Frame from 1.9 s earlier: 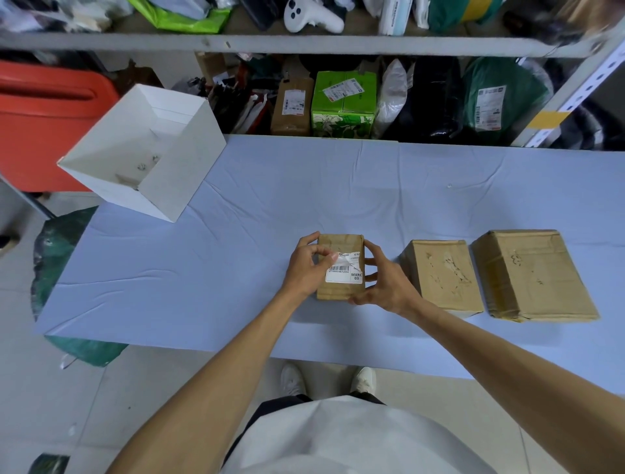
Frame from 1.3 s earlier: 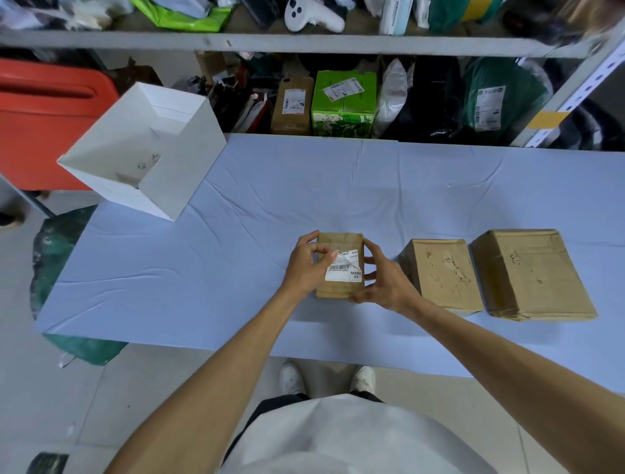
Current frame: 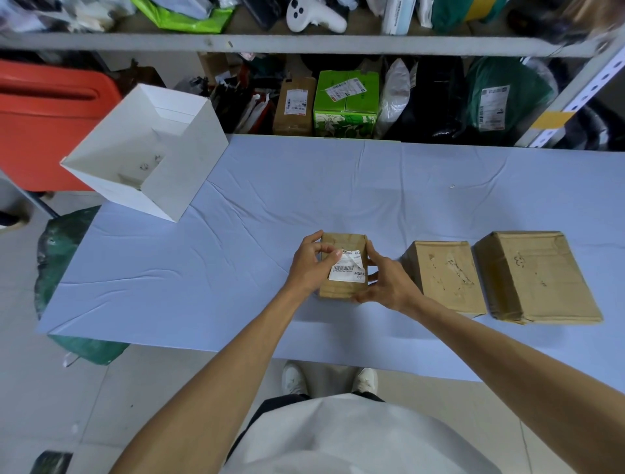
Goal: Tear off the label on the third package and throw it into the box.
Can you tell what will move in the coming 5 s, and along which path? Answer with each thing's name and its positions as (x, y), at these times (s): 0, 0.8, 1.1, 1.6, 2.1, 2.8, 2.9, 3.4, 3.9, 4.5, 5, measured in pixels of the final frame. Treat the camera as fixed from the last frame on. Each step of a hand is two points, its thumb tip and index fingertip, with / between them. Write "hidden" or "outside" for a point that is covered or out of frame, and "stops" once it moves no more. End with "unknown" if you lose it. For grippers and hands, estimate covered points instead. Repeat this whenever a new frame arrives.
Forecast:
white barcode label: (348, 266) (347, 266) (347, 266) (344, 259) (347, 260) (348, 259) (347, 257) (339, 229) (318, 221) stops
left hand: (341, 251)/(339, 254) (338, 250)/(337, 251) (338, 250)/(337, 251) (328, 242)/(330, 243) (335, 255)/(332, 246) (342, 249)/(336, 250) (339, 245)/(333, 248) (335, 259)/(328, 233) (336, 283)/(311, 233) (337, 283)/(310, 235) (332, 283)/(307, 234)
right hand: (354, 299)/(364, 238) (353, 300)/(357, 239) (354, 299)/(358, 240) (353, 301)/(358, 238) (355, 302)/(360, 237) (353, 301)/(359, 240) (353, 301)/(359, 239) (350, 298)/(368, 235) (338, 292)/(365, 239) (327, 287)/(360, 244) (329, 269)/(363, 249)

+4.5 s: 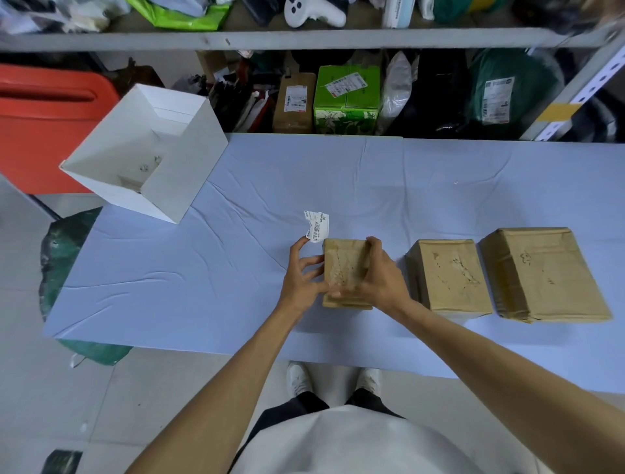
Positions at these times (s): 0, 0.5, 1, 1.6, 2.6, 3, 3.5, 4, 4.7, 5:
white barcode label: (316, 226) (316, 223) (309, 226) (310, 223) (345, 227) (346, 229) (342, 233) (348, 232) (346, 221) (347, 217)
left hand: (340, 284)/(312, 237) (335, 285)/(309, 235) (331, 282)/(302, 236) (333, 280)/(302, 233) (337, 231)/(332, 218) (342, 222)/(343, 223) (346, 224)/(337, 215) (351, 231)/(344, 229) (346, 222)/(346, 216) (341, 217)/(349, 208)
right hand: (330, 289)/(363, 244) (332, 270)/(366, 250) (331, 292)/(362, 232) (361, 259)/(361, 242) (357, 241)/(358, 232) (364, 232)/(358, 232) (346, 230)/(345, 235) (355, 229)/(352, 221) (351, 220)/(346, 220) (357, 211)/(354, 212)

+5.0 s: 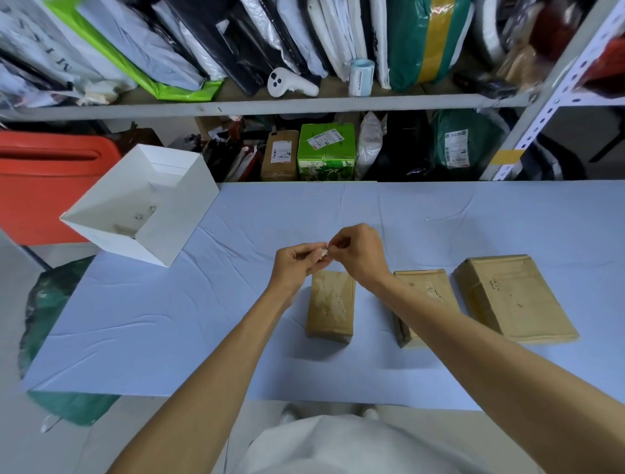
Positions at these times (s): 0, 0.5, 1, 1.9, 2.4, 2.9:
white barcode label: (325, 252) (321, 255) (309, 268) (210, 275) (137, 262) (115, 210)
left hand: (321, 252)/(327, 244) (321, 258)/(318, 252) (309, 273)/(305, 268) (205, 278)/(198, 273) (115, 275)/(113, 270) (81, 229)/(87, 230)
right hand: (334, 246)/(331, 247) (323, 257)/(321, 255) (307, 272)/(312, 269) (223, 273)/(217, 269) (148, 259)/(139, 258) (129, 205)/(119, 207)

